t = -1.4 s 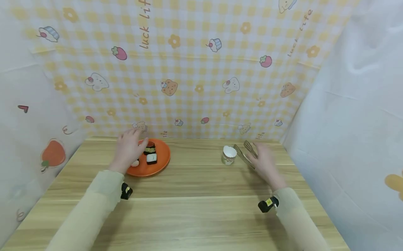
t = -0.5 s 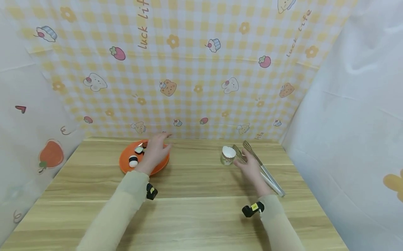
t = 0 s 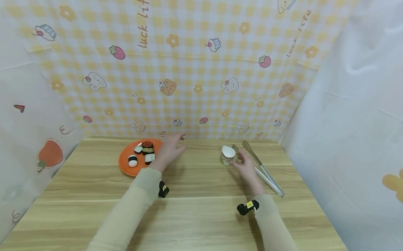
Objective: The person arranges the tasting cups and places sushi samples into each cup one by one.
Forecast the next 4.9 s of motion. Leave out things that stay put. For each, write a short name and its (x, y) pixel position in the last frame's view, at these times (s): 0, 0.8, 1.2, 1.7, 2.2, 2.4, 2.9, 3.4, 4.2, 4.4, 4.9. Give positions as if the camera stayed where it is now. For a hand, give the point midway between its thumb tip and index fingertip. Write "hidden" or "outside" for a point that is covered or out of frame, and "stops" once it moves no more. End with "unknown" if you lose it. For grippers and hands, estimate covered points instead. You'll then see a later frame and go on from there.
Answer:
stack of brown paper cups: (227, 155) (228, 155) (228, 155) (227, 155) (225, 155) (224, 155) (222, 155) (221, 155) (218, 158) stops
left hand: (184, 139) (203, 143) (211, 145) (216, 148) (218, 151) (217, 152) (215, 153) (214, 156) (211, 160) stops
right hand: (232, 157) (228, 157) (228, 155) (226, 156) (222, 156) (222, 156) (219, 156) (218, 157) (214, 160) stops

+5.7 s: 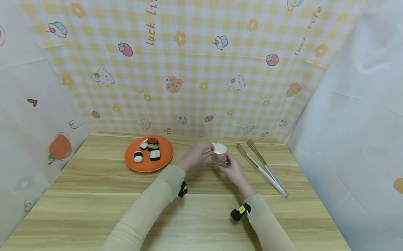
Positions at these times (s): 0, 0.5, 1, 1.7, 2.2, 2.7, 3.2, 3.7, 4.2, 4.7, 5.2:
brown paper cup with white inside: (219, 151) (219, 152) (219, 152) (218, 152) (217, 147) (213, 144) (205, 140) (196, 140) (192, 142) (191, 144) (190, 146)
left hand: (212, 154) (213, 154) (213, 156) (212, 156) (210, 152) (207, 148) (200, 145) (192, 146) (188, 147) (187, 149) (186, 151)

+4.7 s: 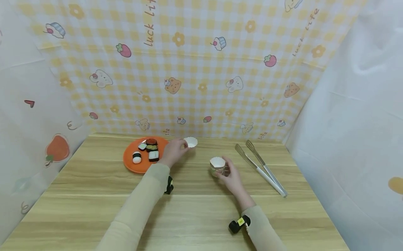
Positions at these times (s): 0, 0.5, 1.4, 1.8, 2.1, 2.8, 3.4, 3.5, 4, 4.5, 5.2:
left hand: (186, 150) (185, 152) (185, 156) (185, 156) (185, 154) (187, 149) (195, 148) (196, 150) (203, 157) (208, 164) (209, 169)

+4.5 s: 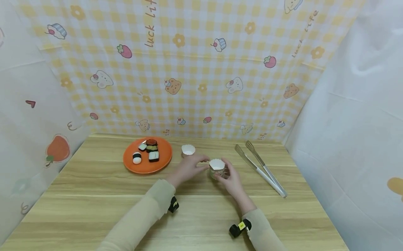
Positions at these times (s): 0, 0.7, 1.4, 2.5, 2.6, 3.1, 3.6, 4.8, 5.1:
pinkish paper cup with white inside: hidden (217, 166) (216, 166) (216, 164) (216, 163) (215, 158) (211, 152) (205, 150) (205, 151)
left hand: (208, 164) (209, 169) (208, 170) (208, 165) (208, 164) (207, 160) (203, 155) (200, 154) (200, 154)

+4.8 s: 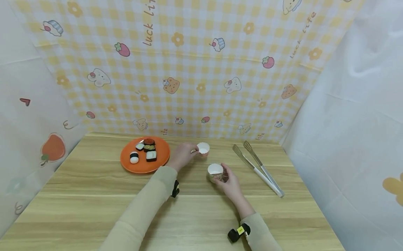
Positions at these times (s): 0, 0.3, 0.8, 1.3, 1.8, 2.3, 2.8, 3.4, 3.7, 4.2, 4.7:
left hand: (197, 154) (198, 154) (198, 155) (199, 157) (199, 156) (200, 155) (199, 154) (200, 152) (202, 153) (205, 161) (209, 168)

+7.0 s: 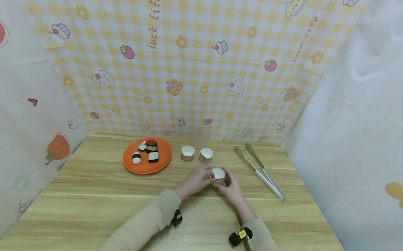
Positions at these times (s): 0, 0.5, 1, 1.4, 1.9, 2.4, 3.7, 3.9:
brown paper cup with white inside: (218, 175) (218, 174) (218, 174) (218, 174) (217, 174) (217, 173) (213, 168) (212, 167)
left hand: (213, 181) (212, 180) (212, 180) (211, 181) (212, 180) (212, 182) (209, 175) (207, 174)

